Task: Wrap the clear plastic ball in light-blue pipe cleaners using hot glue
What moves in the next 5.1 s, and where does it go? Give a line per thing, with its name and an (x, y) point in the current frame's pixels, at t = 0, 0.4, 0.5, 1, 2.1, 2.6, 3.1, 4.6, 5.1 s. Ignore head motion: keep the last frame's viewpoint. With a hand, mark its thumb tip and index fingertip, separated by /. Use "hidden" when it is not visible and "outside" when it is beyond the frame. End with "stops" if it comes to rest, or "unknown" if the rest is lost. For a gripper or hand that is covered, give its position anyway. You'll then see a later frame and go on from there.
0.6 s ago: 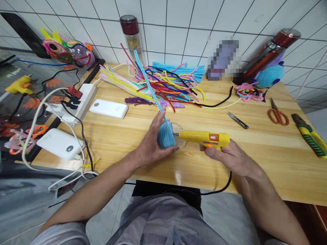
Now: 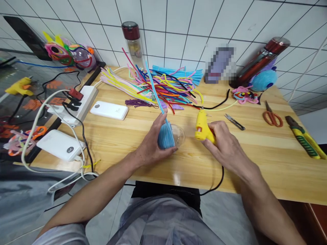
yellow hot glue gun: (203, 127) (198, 135) (197, 134) (189, 141) stops
left hand: (176, 150)/(167, 114) (177, 150)/(170, 114) (177, 150)/(171, 115) (178, 153)/(174, 117) (176, 151)/(171, 124) (176, 150)/(175, 125) (176, 152)/(174, 123) (167, 130)/(167, 133) (162, 124)/(158, 119)
right hand: (201, 139)/(202, 131) (199, 142)/(202, 134) (200, 140)/(203, 133) (166, 131)/(171, 127) (166, 128)/(178, 129) (167, 127)/(179, 129) (168, 126)/(178, 127) (166, 129)/(177, 129) (167, 128)/(177, 130)

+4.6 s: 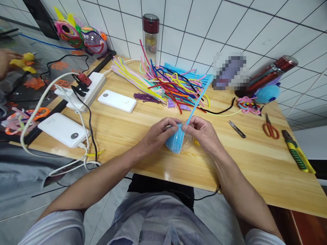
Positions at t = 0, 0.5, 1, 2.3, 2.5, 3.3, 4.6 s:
left hand: (179, 128)/(176, 131) (173, 122)/(168, 116) (177, 130)/(174, 130) (185, 141)/(185, 125) (184, 139)/(185, 124) (184, 152)/(184, 126) (188, 157)/(187, 122)

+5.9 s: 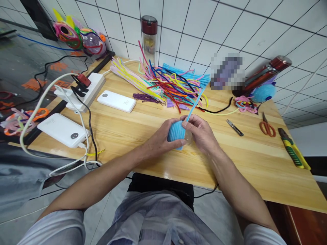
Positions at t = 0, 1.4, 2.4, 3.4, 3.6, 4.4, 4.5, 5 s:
left hand: (186, 143)/(182, 121) (185, 144)/(181, 121) (184, 136)/(177, 125) (181, 136)/(179, 124) stops

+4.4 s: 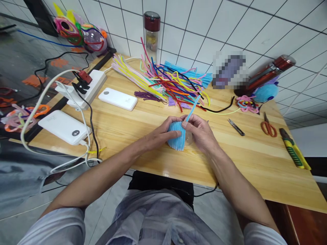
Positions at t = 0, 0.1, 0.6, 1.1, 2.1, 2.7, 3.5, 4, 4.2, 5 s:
clear plastic ball partly wrapped in light-blue pipe cleaners: (179, 135) (179, 136) (180, 135) (179, 135) (179, 135) (181, 134) (182, 134) (182, 134) (182, 133) (180, 127)
left hand: (183, 134)/(181, 123) (183, 133)/(181, 123) (183, 135)/(181, 124) (183, 141)/(181, 124) (186, 143)/(181, 123) (183, 145)/(186, 123) (180, 150)/(192, 125) (180, 146)/(191, 127) (180, 145)/(189, 127) (183, 142)/(180, 116)
right hand: (181, 123)/(182, 121) (181, 123)/(182, 121) (181, 123)/(182, 122) (180, 123)/(181, 122) (181, 123)/(182, 120) (182, 121)/(183, 119) (184, 117)/(185, 118) (185, 117)/(185, 119) (184, 116)/(185, 119) (200, 142)/(204, 133)

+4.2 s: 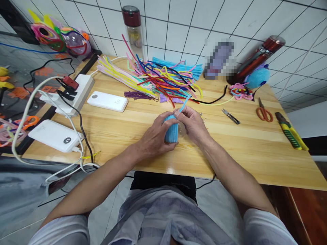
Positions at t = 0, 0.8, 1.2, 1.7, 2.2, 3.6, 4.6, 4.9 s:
clear plastic ball partly wrapped in light-blue pipe cleaners: (174, 129) (171, 123) stops
yellow hot glue gun: hidden (197, 128) (199, 129) (199, 129) (199, 129) (206, 125) (209, 122) (208, 123)
left hand: (174, 140)/(180, 122) (176, 137)/(168, 112) (176, 137)/(168, 112) (175, 136)/(170, 113) (174, 137)/(173, 116) (175, 139)/(171, 113) stops
right hand: (173, 111)/(176, 114) (196, 135)/(199, 126) (201, 134)/(209, 118) (219, 131)/(221, 127) (225, 122)/(227, 129) (207, 133)/(206, 124) (211, 133)/(201, 135) (209, 134)/(201, 137)

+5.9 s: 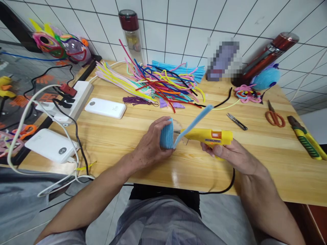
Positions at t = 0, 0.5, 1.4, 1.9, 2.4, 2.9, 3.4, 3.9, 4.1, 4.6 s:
yellow hot glue gun: (211, 137) (212, 137) (212, 137) (212, 138) (211, 139) (212, 140) (212, 140) (224, 133) (221, 123) (212, 129)
right hand: (214, 148)/(205, 151) (214, 148)/(207, 152) (214, 147)/(209, 153) (214, 149)/(209, 154) (214, 151)/(209, 155) (213, 152)/(211, 157) (214, 151)/(209, 156) (225, 148)/(207, 143) (217, 140)/(210, 129) (215, 136)/(218, 126)

